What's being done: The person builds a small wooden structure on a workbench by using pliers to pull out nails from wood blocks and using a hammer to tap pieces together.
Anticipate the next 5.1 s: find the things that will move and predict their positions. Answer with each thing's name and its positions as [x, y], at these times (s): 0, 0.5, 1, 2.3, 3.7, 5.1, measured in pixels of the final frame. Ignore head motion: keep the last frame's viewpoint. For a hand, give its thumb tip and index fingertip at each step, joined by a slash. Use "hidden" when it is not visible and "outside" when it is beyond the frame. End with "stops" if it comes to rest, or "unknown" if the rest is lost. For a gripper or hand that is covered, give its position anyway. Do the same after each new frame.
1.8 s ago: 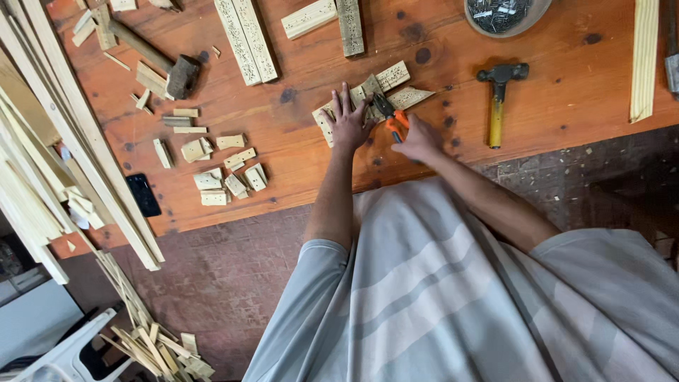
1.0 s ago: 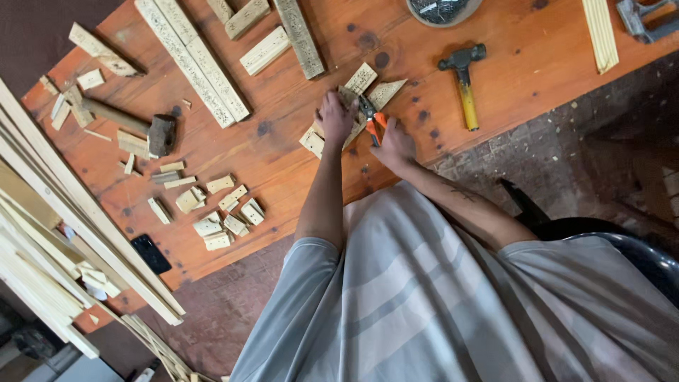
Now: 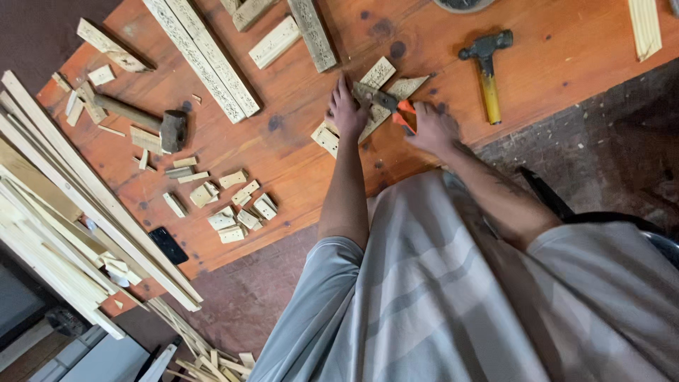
orange-handled pliers: [400, 110] [390, 107] [397, 93] [466, 44] [386, 97] [384, 111]
wooden slat assembly: [363, 106] [367, 107] [366, 105] [368, 109] [361, 113] [357, 140]
small gray-streaked wood block: [363, 92] [370, 89] [363, 92] hidden [359, 137] [359, 137]
left hand: [371, 98]/[342, 72] [369, 97]/[359, 86] [371, 94]/[353, 86] [370, 93]/[369, 74] [391, 116]/[356, 105] [373, 139]/[340, 123]
right hand: [405, 135]/[419, 111] [383, 135]/[402, 116] [403, 117]/[415, 98] [451, 54]/[450, 47] [392, 125]/[398, 75] [407, 119]/[394, 101]

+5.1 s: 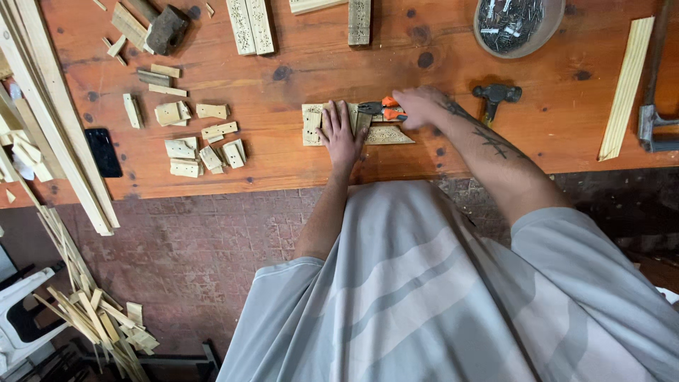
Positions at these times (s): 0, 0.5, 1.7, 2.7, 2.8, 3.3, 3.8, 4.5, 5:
orange-handled pliers: [388, 109] [387, 111] [389, 123] [408, 135] [410, 135] [409, 134] [407, 131] [413, 127] [406, 126]
small gray-streaked wood block: [363, 120] [363, 120] [363, 120] [383, 142] [383, 143] [388, 143] hidden hidden hidden
left hand: [368, 130]/[344, 101] [366, 128]/[344, 102] [368, 130]/[347, 101] [370, 135]/[345, 102] [370, 135]/[345, 101] [369, 133]/[344, 104] [377, 137]/[376, 130] [382, 128]/[379, 126] [380, 126]/[377, 123]
right hand: [405, 125]/[400, 104] [401, 127]/[400, 107] [391, 149]/[395, 124] [414, 157]/[413, 129] [427, 153]/[418, 126] [423, 150]/[418, 128] [410, 156]/[420, 132] [416, 152]/[425, 130] [396, 151]/[416, 135]

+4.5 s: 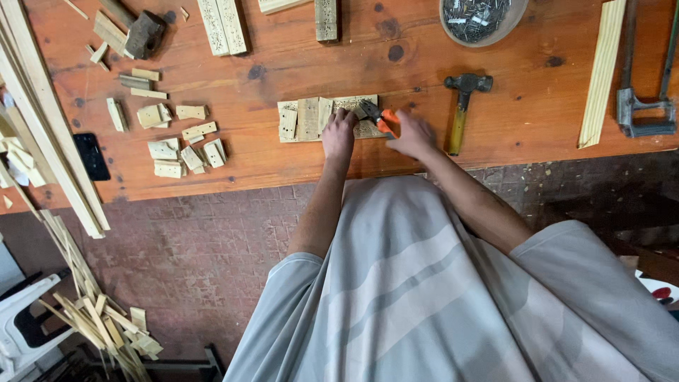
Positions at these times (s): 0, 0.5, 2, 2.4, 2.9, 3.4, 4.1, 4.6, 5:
orange-handled pliers: [384, 120] [378, 119] [463, 43] [410, 99] [351, 131] [332, 114] stops
small gray-streaked wood block: hidden hidden [271, 105] [185, 103] [175, 93] [183, 93] stops
left hand: [356, 122]/[353, 120] [355, 121]/[352, 118] [284, 111]/[280, 110] [167, 126]/[175, 107] [202, 90]/[203, 82] [348, 158]/[346, 137] [317, 134]/[300, 114] [326, 125]/[301, 112] [326, 125]/[302, 112]
right hand: [389, 144]/[397, 122] [368, 144]/[389, 127] [451, 41]/[457, 57] [416, 92]/[416, 121] [340, 135]/[344, 143] [309, 135]/[339, 122] [342, 117]/[353, 112] [348, 136]/[351, 111] [342, 126]/[350, 116]

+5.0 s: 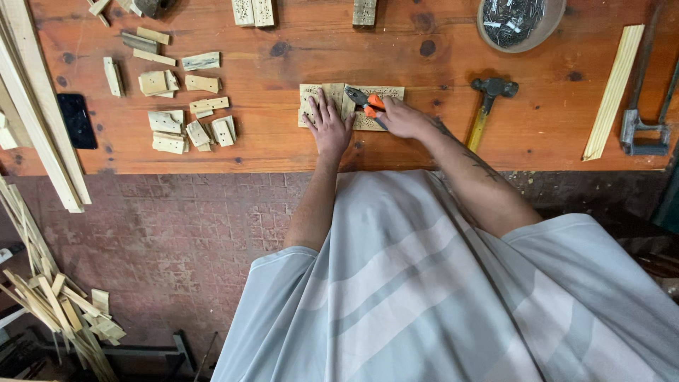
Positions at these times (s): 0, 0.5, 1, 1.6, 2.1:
orange-handled pliers: [371, 105] [373, 105] [376, 100] [378, 100] [387, 106]
right hand: [378, 117]/[384, 107] [369, 134]/[388, 100] [392, 118]/[391, 95] [396, 109]/[388, 89] [385, 132]/[394, 117]

